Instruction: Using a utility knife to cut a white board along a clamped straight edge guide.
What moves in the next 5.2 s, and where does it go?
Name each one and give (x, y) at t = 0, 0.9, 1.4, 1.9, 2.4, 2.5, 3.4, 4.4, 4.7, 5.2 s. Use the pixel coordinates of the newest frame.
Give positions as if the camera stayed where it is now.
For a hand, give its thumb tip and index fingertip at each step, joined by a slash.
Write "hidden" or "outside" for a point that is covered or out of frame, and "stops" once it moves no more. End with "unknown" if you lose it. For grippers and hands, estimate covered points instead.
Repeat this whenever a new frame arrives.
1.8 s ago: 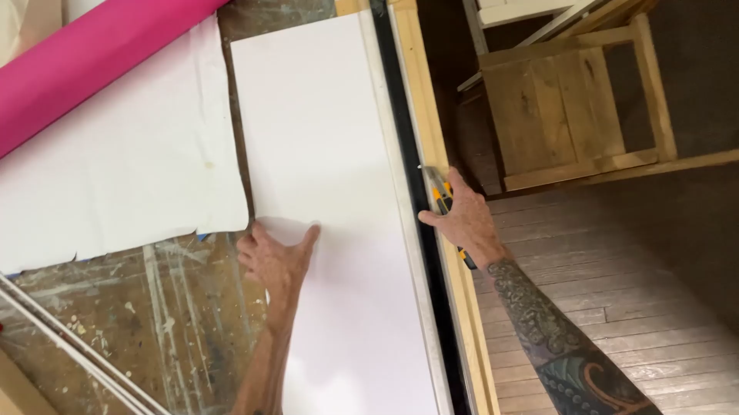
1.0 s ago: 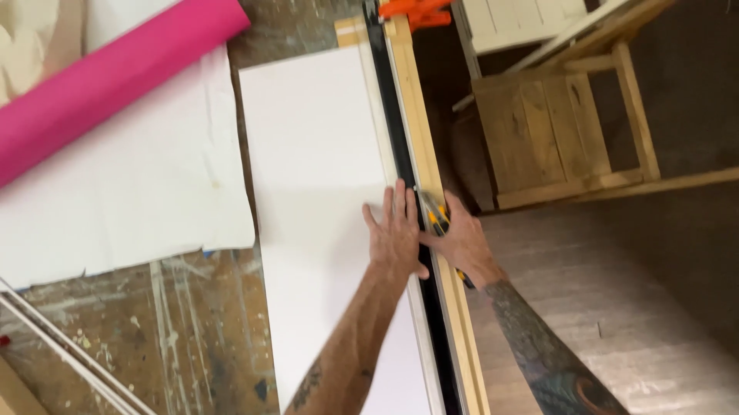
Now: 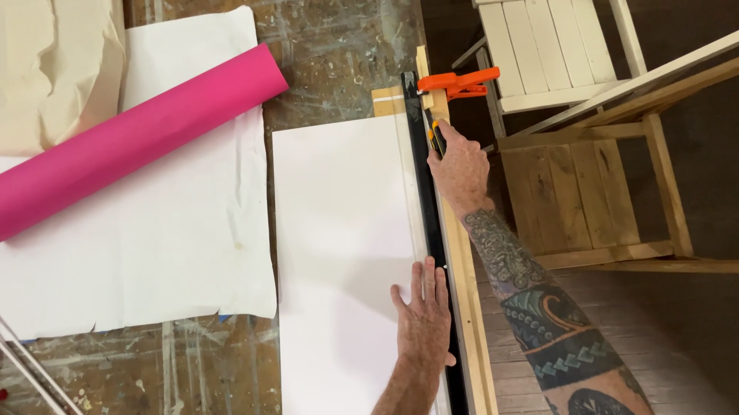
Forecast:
yellow and black utility knife: (436, 138) (431, 138) (432, 142) (435, 161) (438, 191) (440, 199) (453, 285) (473, 409) outside outside
left hand: (453, 365)/(439, 272) (452, 365)/(439, 270) (452, 366)/(439, 270) (447, 363)/(439, 273) (446, 363)/(438, 272) (446, 362)/(438, 271) (447, 356)/(436, 265) (447, 354)/(437, 258) stops
right hand: (431, 149)/(439, 122) (436, 153)/(434, 121) (440, 160)/(434, 128) (438, 182)/(437, 147) (443, 214)/(441, 178) (443, 222)/(441, 185) (457, 311)/(456, 268) outside/(479, 392) outside outside

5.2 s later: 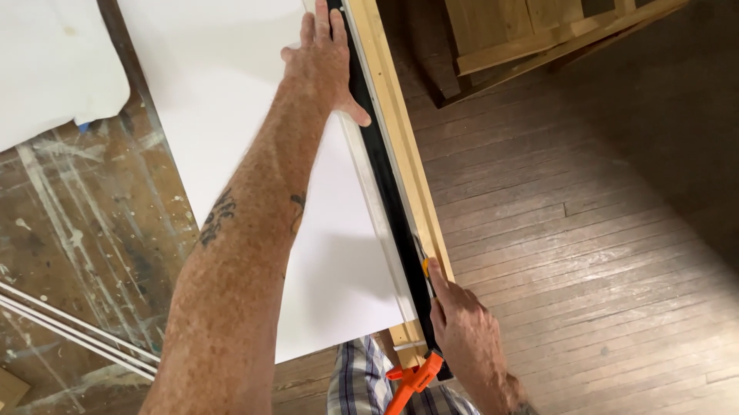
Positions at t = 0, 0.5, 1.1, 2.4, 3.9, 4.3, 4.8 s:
yellow and black utility knife: (426, 271) (443, 322) (453, 341) outside outside outside outside
left hand: (367, 129)/(335, 11) (370, 127)/(333, 9) (372, 127)/(336, 9) (376, 140)/(348, 32) (379, 141)/(350, 30) (372, 136)/(350, 33) (369, 133)/(344, 26)
right hand: (436, 302)/(436, 259) (453, 354)/(450, 315) (467, 379)/(458, 332) outside outside outside outside

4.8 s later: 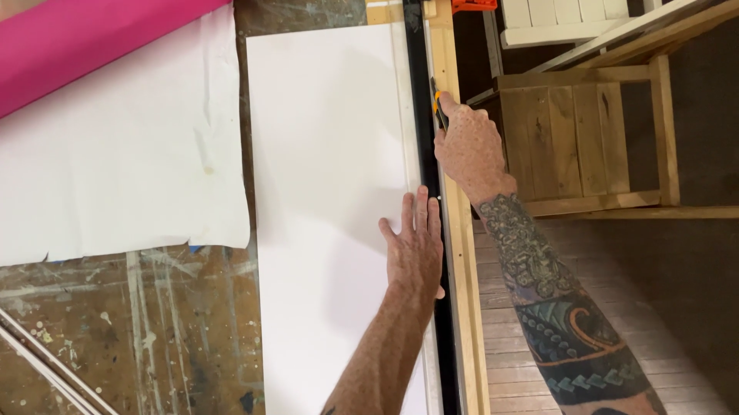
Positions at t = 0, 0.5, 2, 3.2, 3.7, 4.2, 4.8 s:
yellow and black utility knife: (439, 110) (442, 156) (460, 323) outside outside outside (520, 412)
left hand: (435, 299)/(432, 206) (436, 297)/(431, 203) (435, 293)/(429, 193) stops
right hand: (442, 132)/(443, 94) (445, 182)/(444, 143) (459, 356)/(467, 312) outside outside outside outside/(520, 378)

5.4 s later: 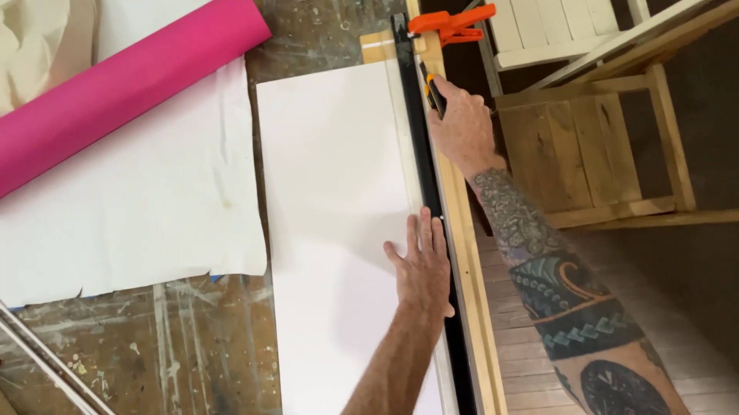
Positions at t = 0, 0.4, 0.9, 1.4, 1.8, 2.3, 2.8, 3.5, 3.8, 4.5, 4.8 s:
yellow and black utility knife: (434, 95) (434, 104) (448, 200) (462, 279) (476, 361) outside outside outside outside outside outside
left hand: (445, 317)/(436, 225) (446, 316)/(437, 226) (446, 314)/(434, 221) (441, 310)/(434, 216) (445, 308)/(432, 210) (442, 306)/(427, 209) (440, 306)/(426, 209) (445, 303)/(432, 207) (441, 299)/(430, 211) outside outside
right hand: (435, 113)/(435, 77) (433, 123)/(433, 90) (452, 225)/(447, 187) (468, 308)/(460, 269) (483, 394)/(482, 350) outside outside outside outside outside outside

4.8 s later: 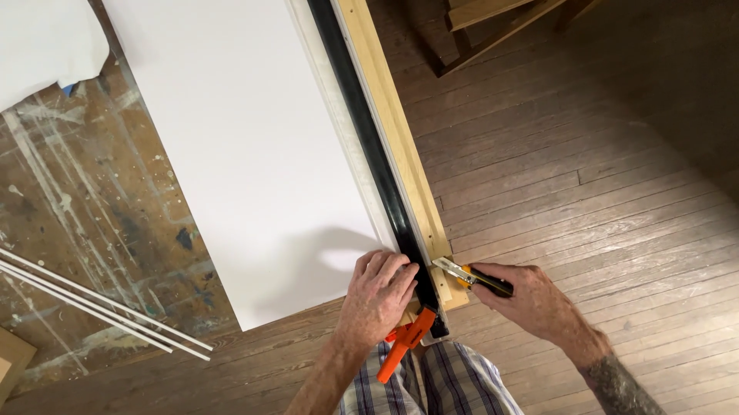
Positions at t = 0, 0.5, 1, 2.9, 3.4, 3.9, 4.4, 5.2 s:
yellow and black utility knife: (476, 279) (485, 291) (488, 294) hidden hidden hidden (418, 105) (416, 65)
large white board: (236, 60) (236, 60) (236, 60) (236, 60) (236, 60) (236, 60) (254, 73) (246, 68)
long thin white strip: hidden (351, 47) (349, 41) (70, 311) outside outside hidden hidden
left hand: (415, 283)/(415, 264) (430, 274)/(427, 254) (432, 266)/(425, 262) (148, 312)/(140, 297) (112, 294)/(99, 300) (156, 253)/(123, 248) (227, 162)/(185, 159) (189, 109)/(158, 118)

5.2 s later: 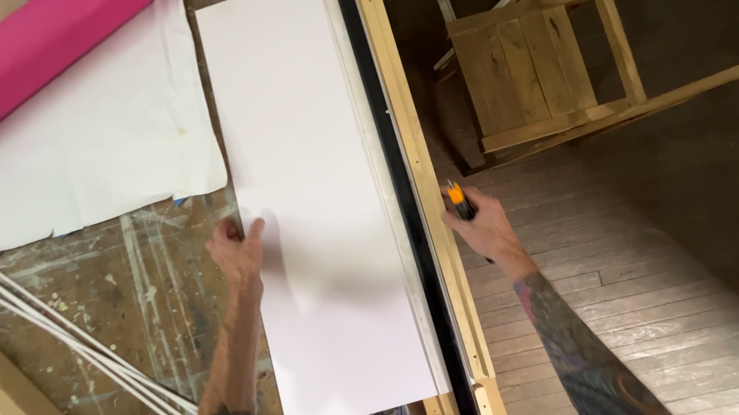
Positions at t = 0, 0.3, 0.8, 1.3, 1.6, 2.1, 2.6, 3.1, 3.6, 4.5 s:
yellow and black utility knife: (462, 205) (438, 153) (437, 150) (455, 169) (449, 168) (441, 167) (433, 163) (429, 166) stops
large white board: (314, 187) (312, 172) (313, 174) (317, 169) (314, 166) (317, 174) (316, 177) (307, 173) stops
small curled white sliver: hidden hidden hidden hidden hidden hidden hidden (318, 136) (353, 118) (478, 67)
left hand: (264, 219)/(235, 222) (263, 180)/(227, 177) (262, 177)/(226, 176) (281, 243)/(245, 238) (281, 238)/(241, 240) (272, 228)/(234, 228) (281, 221)/(241, 224) (363, 170)/(343, 136) (354, 132)/(353, 132) (394, 148)/(371, 81)
right hand: (438, 214)/(445, 196) (422, 165)/(426, 137) (424, 166)/(423, 136) (433, 179)/(431, 156) (429, 181)/(435, 164) (417, 182)/(441, 162) (400, 189)/(439, 157) (398, 187)/(435, 157) (395, 186)/(431, 156) (395, 189)/(428, 160)

